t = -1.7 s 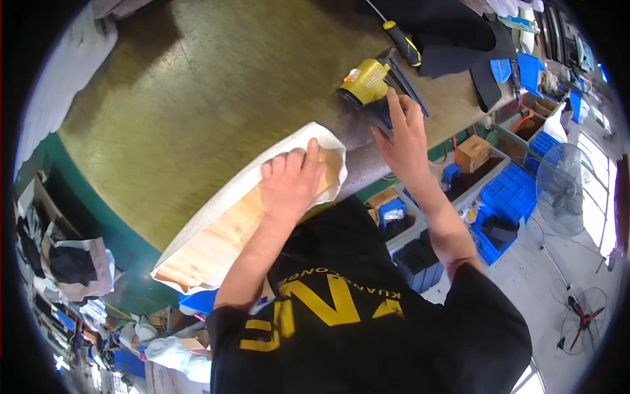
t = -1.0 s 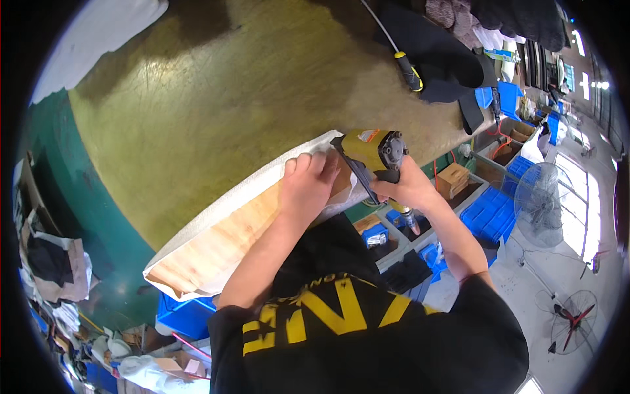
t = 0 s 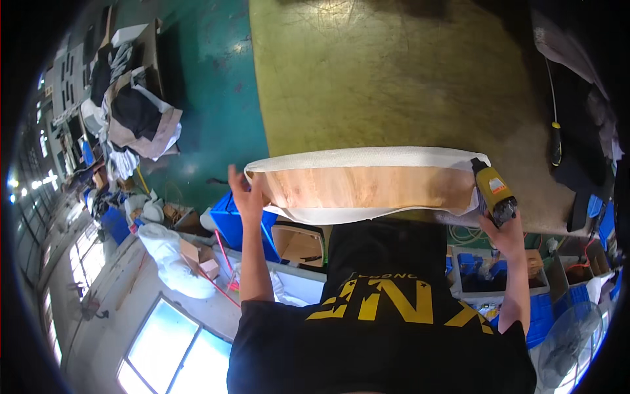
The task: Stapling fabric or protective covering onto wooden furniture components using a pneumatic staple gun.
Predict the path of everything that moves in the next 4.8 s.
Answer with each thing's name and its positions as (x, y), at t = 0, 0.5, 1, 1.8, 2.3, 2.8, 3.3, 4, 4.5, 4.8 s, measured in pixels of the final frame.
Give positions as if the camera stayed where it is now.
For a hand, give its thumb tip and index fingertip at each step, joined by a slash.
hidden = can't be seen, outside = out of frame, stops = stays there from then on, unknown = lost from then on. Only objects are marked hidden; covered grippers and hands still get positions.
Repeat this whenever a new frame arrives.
wooden panel with white fabric cover: (366, 185) (416, 181) (415, 179) (426, 170) (405, 159) (407, 165) (285, 124) (393, 169) stops
yellow and black pneumatic staple gun: (492, 194) (372, 201) (366, 207) (353, 187) (533, 188) (538, 185) stops
left hand: (262, 174)/(238, 164) (315, 157)/(316, 144) (311, 170)/(322, 161) (311, 165)/(318, 156) (290, 194)/(286, 185) (361, 181)/(374, 176) (272, 170)/(277, 147) (445, 148)/(447, 135) (464, 158)/(471, 151) (462, 173)/(474, 157)
right hand: (482, 222)/(487, 213) (365, 223)/(375, 197) (358, 219)/(368, 200) (352, 210)/(362, 187) (527, 207)/(544, 195) (397, 158)/(408, 139) (345, 228)/(346, 198) (476, 170)/(480, 147) (484, 179)/(481, 159) (486, 182)/(482, 161)

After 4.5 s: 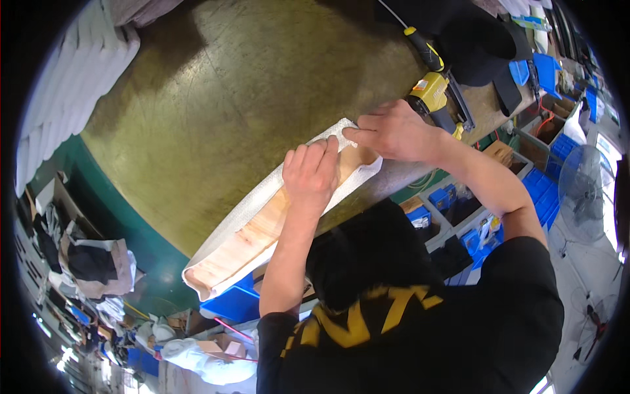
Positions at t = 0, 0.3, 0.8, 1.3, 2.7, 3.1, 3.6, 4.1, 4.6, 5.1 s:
wooden panel with white fabric cover: (276, 212) (275, 211) (280, 211) (271, 215) (272, 222) (272, 219) (292, 202) (289, 179) (282, 192) (245, 214)
yellow and black pneumatic staple gun: (437, 99) (437, 99) (435, 97) (393, 148) (273, 261) (246, 277) (243, 273) (425, 160) (422, 141) (422, 141)
left hand: (334, 148)/(334, 137) (346, 159)/(344, 138) (351, 161)/(351, 139) (356, 160)/(358, 150) (221, 261)/(217, 253) (226, 262)/(220, 253) (226, 263)/(223, 255) (213, 269)/(203, 262) (276, 235)/(282, 222) (261, 243)/(227, 241)
right hand: (371, 148)/(352, 134) (377, 147)/(356, 133) (434, 120)/(444, 86) (399, 176)/(398, 157) (285, 265)/(277, 250) (258, 284)/(251, 267) (260, 280)/(257, 262) (410, 177)/(419, 162) (271, 183)/(273, 164) (276, 208)/(286, 198)

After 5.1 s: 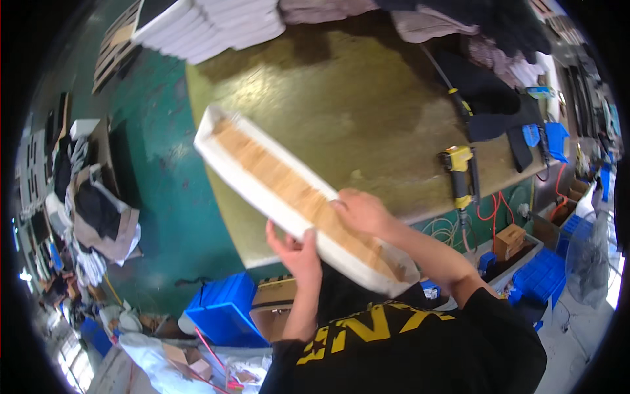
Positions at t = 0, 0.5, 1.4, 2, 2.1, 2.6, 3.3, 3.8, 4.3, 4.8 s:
wooden panel with white fabric cover: (300, 202) (300, 196) (287, 193) (271, 203) (284, 195) (297, 196) (301, 200) (306, 199) (309, 199) (315, 198)
yellow and black pneumatic staple gun: (461, 172) (461, 172) (461, 172) (461, 172) (460, 164) (429, 153) (279, 122) (290, 146) (305, 165) (313, 168)
left hand: (306, 233)/(270, 224) (315, 229)/(286, 198) (257, 131)/(256, 117) (233, 154)/(220, 137) (244, 153)/(231, 137) (260, 150)/(248, 131) (283, 152)/(254, 125) (275, 160)/(260, 140) (292, 187)/(266, 167) (286, 205)/(283, 185)
right hand: (332, 203)/(340, 202) (299, 157)/(298, 164) (275, 115)/(276, 130) (343, 160)/(349, 154) (449, 181)/(464, 161) (429, 167)/(433, 154) (309, 131)/(315, 119) (321, 155)/(320, 144) (336, 174)/(331, 164) (338, 183)/(336, 170)

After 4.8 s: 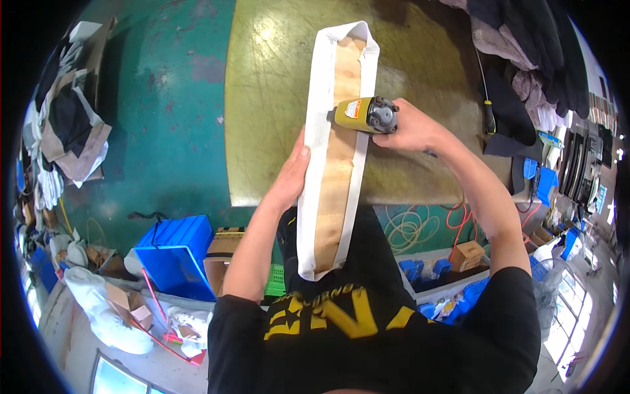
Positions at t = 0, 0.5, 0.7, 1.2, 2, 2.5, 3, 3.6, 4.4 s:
wooden panel with white fabric cover: (338, 150) (341, 150) (342, 151) (342, 148) (345, 152) (349, 145) (349, 147) (347, 149) (361, 124)
yellow and black pneumatic staple gun: (366, 115) (361, 160) (378, 141) (365, 179) (356, 216) (352, 229) (346, 244) (339, 262) (461, 147)
left hand: (307, 146)/(305, 125) (328, 160)/(302, 129) (310, 160)/(312, 146) (326, 182)/(305, 143) (323, 211)/(299, 178) (319, 222)/(301, 191) (319, 236)/(306, 198) (311, 245)/(308, 200) (315, 229)/(301, 203)
right hand: (378, 141)/(376, 128) (379, 175)/(371, 161) (384, 166)/(380, 152) (378, 194)/(373, 181) (372, 225)/(367, 213) (367, 237)/(364, 225) (364, 250)/(358, 238) (356, 268)/(352, 254) (337, 202)/(330, 171)

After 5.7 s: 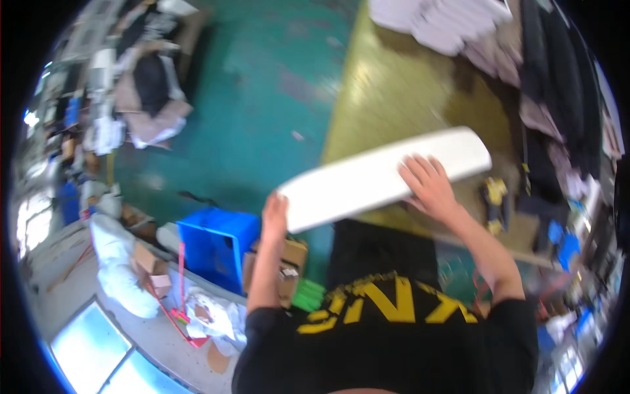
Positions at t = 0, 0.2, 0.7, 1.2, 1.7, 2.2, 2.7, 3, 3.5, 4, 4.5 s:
wooden panel with white fabric cover: (379, 177) (363, 158) (390, 156) (417, 157) (411, 162) (399, 156) (404, 163) (405, 160) (403, 164) (404, 166) (406, 168)
left hand: (280, 197)/(279, 189) (241, 174)/(253, 158) (396, 170)/(370, 145) (427, 182)/(401, 146) (423, 180)/(393, 148) (387, 112)/(381, 102) (417, 103)/(405, 79) (414, 95)/(405, 76) (411, 106)/(401, 82) unknown
right hand: (413, 196)/(404, 166) (414, 180)/(414, 153) (414, 152)/(417, 139) (428, 123)/(428, 128) (425, 110)/(422, 118) (409, 98)/(405, 107) (420, 103)/(413, 108) (422, 88)/(416, 97) (428, 102)/(425, 107) (488, 211)/(505, 197) (492, 211)/(502, 196)

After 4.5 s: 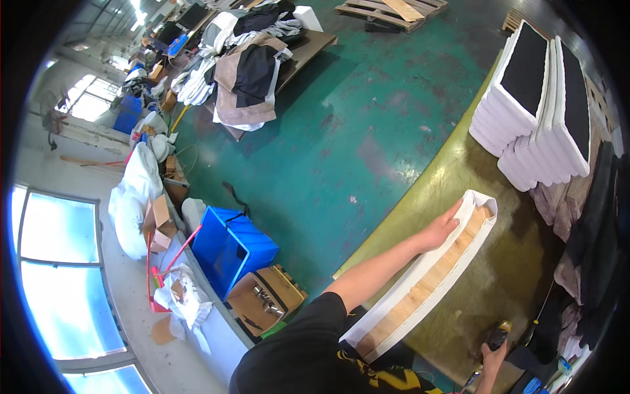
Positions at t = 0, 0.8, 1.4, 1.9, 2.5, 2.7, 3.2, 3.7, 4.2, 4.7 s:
wooden panel with white fabric cover: (428, 278) (431, 276) (429, 277) (429, 273) (440, 273) (437, 273) (428, 264) (429, 277) (430, 283) (428, 285)
yellow and black pneumatic staple gun: (498, 338) (491, 227) (473, 248) (502, 264) (508, 277) (508, 277) (508, 277) (509, 268) (471, 254) (457, 270)
left hand: (457, 223)/(460, 201) (451, 233)/(452, 205) (450, 245)/(451, 207) (423, 268)/(423, 236) (427, 290)/(429, 260) (438, 255)/(438, 241) (431, 244)/(432, 220) (424, 251)/(425, 229) (432, 263)/(431, 231) (433, 273)/(429, 236)
right hand: (485, 346)/(501, 335) (490, 247)/(494, 240) (476, 265)/(479, 257) (495, 281)/(505, 268) (454, 263)/(446, 267) (458, 255)/(449, 264) (455, 256)/(454, 263) (497, 286)/(520, 266) (471, 276)/(475, 274) (461, 290)/(464, 281)

